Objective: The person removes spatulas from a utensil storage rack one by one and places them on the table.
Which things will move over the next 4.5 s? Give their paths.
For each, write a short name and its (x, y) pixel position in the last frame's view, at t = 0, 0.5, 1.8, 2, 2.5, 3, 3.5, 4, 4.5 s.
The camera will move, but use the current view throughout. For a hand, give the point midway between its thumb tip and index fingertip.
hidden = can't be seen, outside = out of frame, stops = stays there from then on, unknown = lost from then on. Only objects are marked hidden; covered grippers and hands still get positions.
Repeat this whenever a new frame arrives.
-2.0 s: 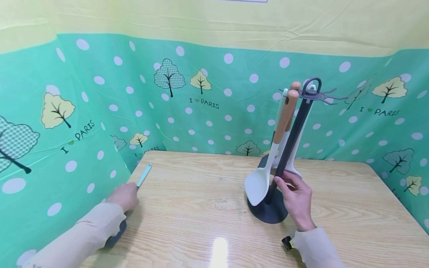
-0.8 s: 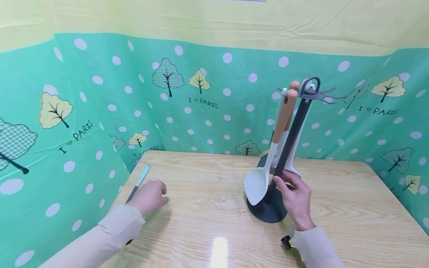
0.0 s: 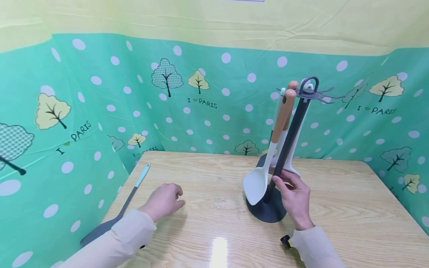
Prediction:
left hand: (179, 201) (193, 201) (231, 190) (237, 189) (249, 183) (258, 173) (264, 164) (270, 158) (272, 158)

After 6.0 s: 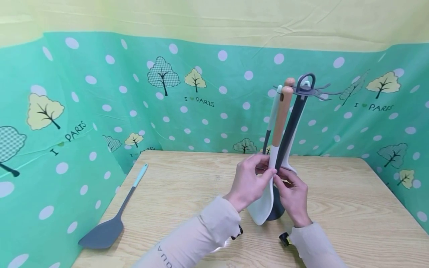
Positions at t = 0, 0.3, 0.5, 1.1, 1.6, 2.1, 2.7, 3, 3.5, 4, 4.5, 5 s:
white spatula with wooden handle: (273, 159) (273, 160) (274, 161) (275, 165) (276, 166) (277, 167) (277, 166) (277, 165) (274, 166) (263, 171) (254, 177) (246, 182)
left hand: (274, 166) (275, 167) (275, 168) (276, 171) (277, 174) (279, 175) (279, 173) (279, 172) (276, 173) (266, 178) (256, 182) (248, 187)

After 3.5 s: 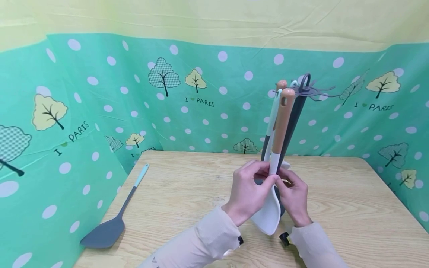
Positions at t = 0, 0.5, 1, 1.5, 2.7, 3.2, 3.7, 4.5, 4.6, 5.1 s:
white spatula with wooden handle: (273, 165) (262, 171) (253, 176) (246, 181) (216, 192) (204, 195) (190, 195) (167, 199) (166, 198) (159, 197)
left hand: (275, 172) (266, 177) (256, 181) (248, 186) (216, 195) (204, 197) (188, 197) (166, 198) (165, 198) (157, 198)

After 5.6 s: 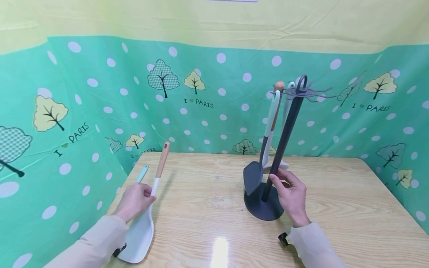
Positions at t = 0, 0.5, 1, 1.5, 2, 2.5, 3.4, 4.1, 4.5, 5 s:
left hand: (150, 199) (147, 198) (147, 198) (147, 199) (147, 198) (147, 197) (146, 197) (148, 195) (152, 191) (163, 181)

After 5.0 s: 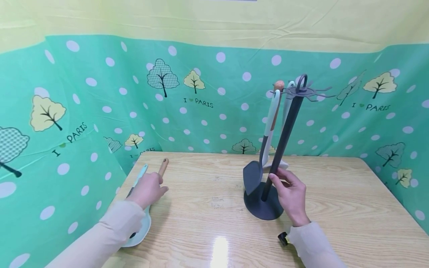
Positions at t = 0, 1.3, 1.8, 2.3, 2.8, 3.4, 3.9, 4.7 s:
left hand: (162, 180) (208, 189) (226, 180) (242, 173) (255, 161) (260, 152) (261, 152) (263, 151)

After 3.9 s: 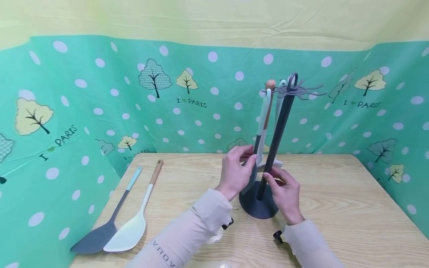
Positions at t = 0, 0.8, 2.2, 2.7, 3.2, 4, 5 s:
dark gray spatula with mint handle: (257, 144) (256, 143) (244, 155) (237, 165) (232, 171) (222, 181) (202, 190)
left hand: (254, 151) (256, 150) (246, 163) (239, 172) (233, 178) (223, 187) (202, 197)

